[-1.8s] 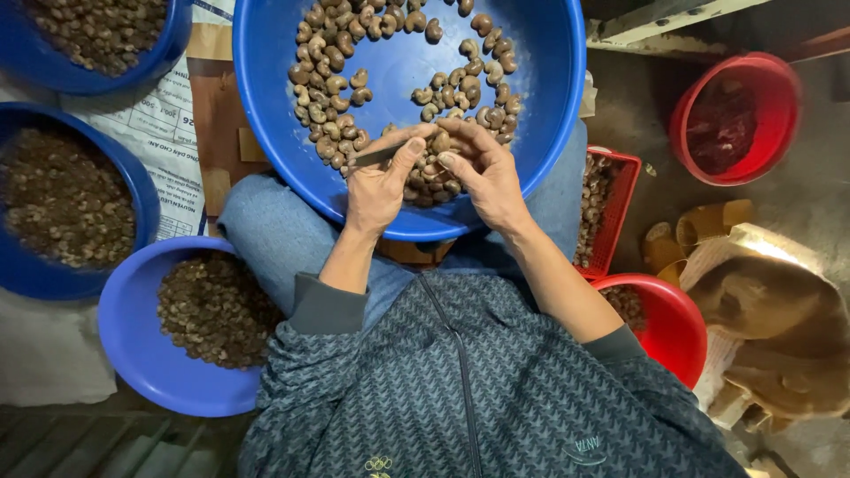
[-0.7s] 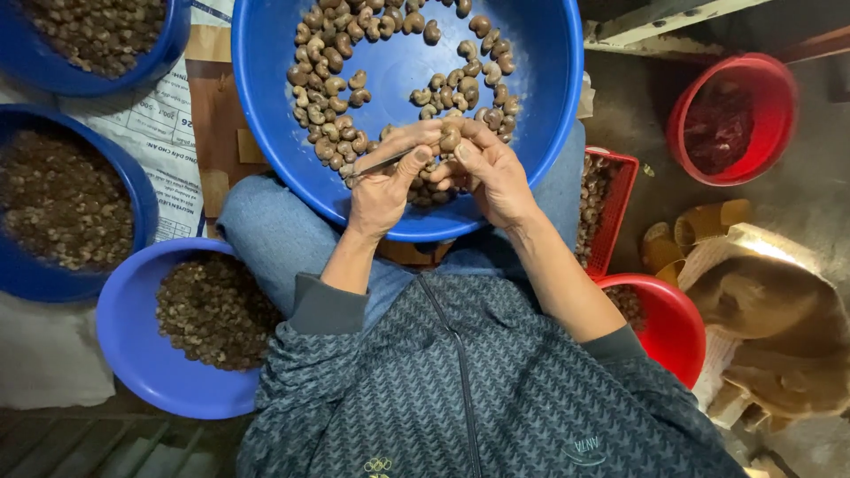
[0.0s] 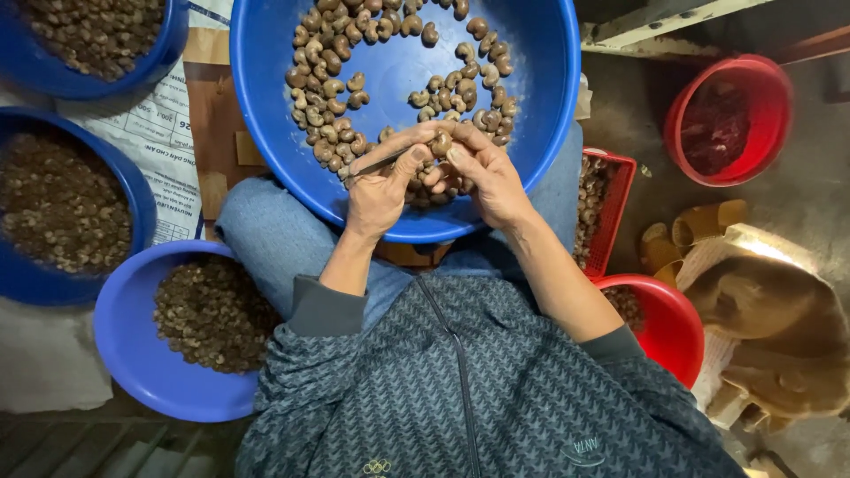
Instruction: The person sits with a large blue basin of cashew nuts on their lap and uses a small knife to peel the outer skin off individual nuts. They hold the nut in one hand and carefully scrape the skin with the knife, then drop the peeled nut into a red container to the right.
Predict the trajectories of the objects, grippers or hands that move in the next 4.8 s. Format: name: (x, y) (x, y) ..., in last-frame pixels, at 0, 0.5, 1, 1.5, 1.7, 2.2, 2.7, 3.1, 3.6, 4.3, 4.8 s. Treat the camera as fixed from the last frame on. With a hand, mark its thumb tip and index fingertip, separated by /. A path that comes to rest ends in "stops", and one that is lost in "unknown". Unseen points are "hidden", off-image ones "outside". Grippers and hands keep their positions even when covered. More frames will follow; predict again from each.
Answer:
small dark peeling knife: (382, 162) (383, 161) (380, 152) (388, 161) (388, 163) (389, 161) (386, 162) (387, 158) (339, 143) (338, 141) (331, 143)
left hand: (427, 150)/(434, 134) (429, 146)/(432, 130) (412, 141)/(422, 129) (431, 153)/(438, 142) (432, 153)/(437, 141) (429, 152)/(437, 138) (427, 150)/(435, 136) (427, 145)/(432, 132) (366, 126)/(375, 112) (360, 131)/(364, 110) (355, 133)/(357, 112)
right hand: (455, 150)/(441, 122) (446, 151)/(438, 123) (449, 149)/(443, 127) (450, 151)/(445, 123) (449, 153)/(445, 126) (455, 153)/(445, 122) (464, 147)/(446, 119) (456, 155)/(446, 123) (613, 212)/(610, 199) (617, 256)/(639, 237) (464, 149)/(465, 134)

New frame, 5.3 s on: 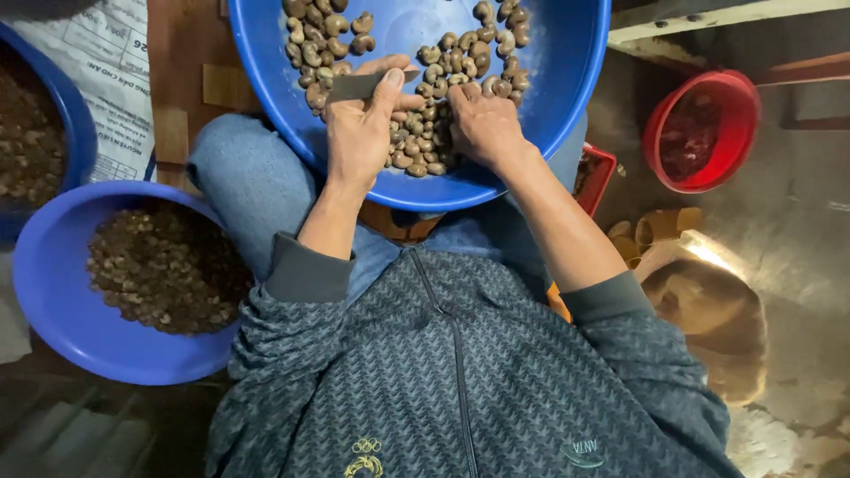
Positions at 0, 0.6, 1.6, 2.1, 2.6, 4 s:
small dark peeling knife: (365, 85) (414, 112) stops
left hand: (397, 78)/(404, 62) (452, 108)/(462, 89) (448, 106)/(463, 94) (458, 104)/(467, 93) (452, 105)/(467, 94) (455, 102)/(468, 87)
right hand: (461, 120)/(462, 98) (475, 98)/(468, 82) (460, 117)/(469, 78) (462, 117)/(466, 78) (475, 113)/(475, 81) (467, 112)/(466, 75)

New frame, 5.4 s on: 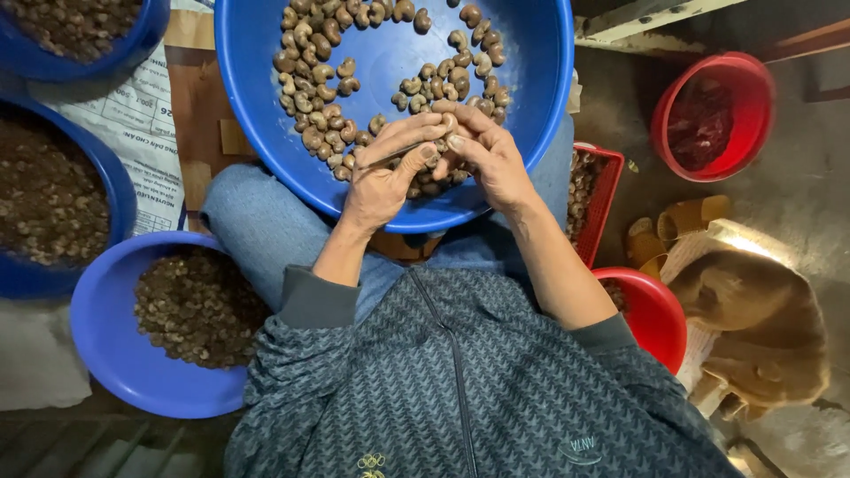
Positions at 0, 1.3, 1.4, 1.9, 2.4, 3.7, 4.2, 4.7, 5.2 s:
small dark peeling knife: (393, 158) (363, 133) (363, 132) (367, 131) (363, 131) (373, 149) (383, 147) (380, 146) (377, 145)
left hand: (437, 147)/(444, 127) (391, 125)/(396, 111) (390, 126)/(397, 110) (395, 124)/(399, 111) (390, 125)/(394, 110) (413, 140)/(418, 122) (417, 140)/(432, 128) (418, 138)/(429, 127) (416, 134)/(427, 121)
right hand: (455, 138)/(442, 102) (568, 195)/(566, 177) (587, 213)/(583, 204) (626, 324)/(633, 323) (563, 176)/(566, 152) (443, 134)/(438, 120) (442, 139)/(445, 99) (435, 149)/(435, 115) (440, 148)/(440, 116)

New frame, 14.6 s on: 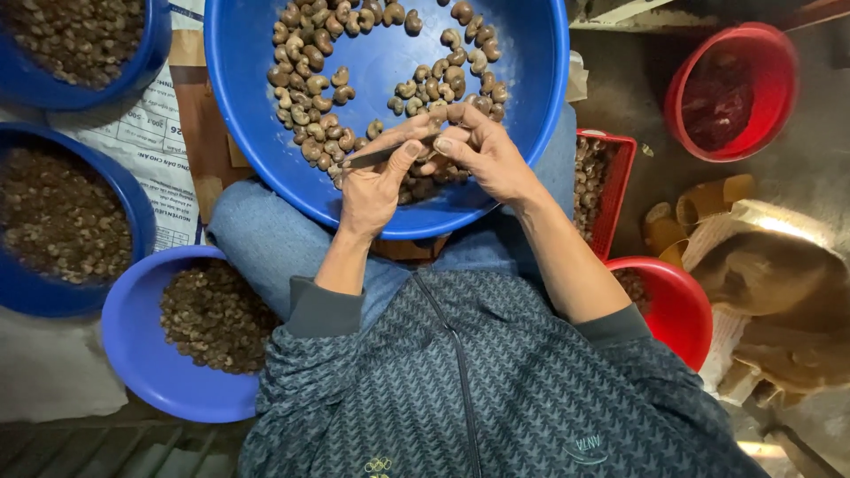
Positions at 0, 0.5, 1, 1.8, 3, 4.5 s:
small dark peeling knife: (381, 154) (380, 159) (365, 145) (346, 141) (293, 118) (363, 152)
brown cashew nut: (437, 121) (435, 129) (544, 119) hidden hidden hidden
left hand: (418, 145)/(428, 133) (422, 147)/(427, 134) (396, 134)/(400, 120) (377, 130)/(379, 113) (307, 111)/(338, 114) (403, 141)/(411, 129)
right hand: (439, 143)/(428, 113) (443, 140)/(425, 117) (539, 128)/(547, 95) (625, 297)/(631, 295) (442, 191)/(451, 171) (428, 140)/(423, 124)

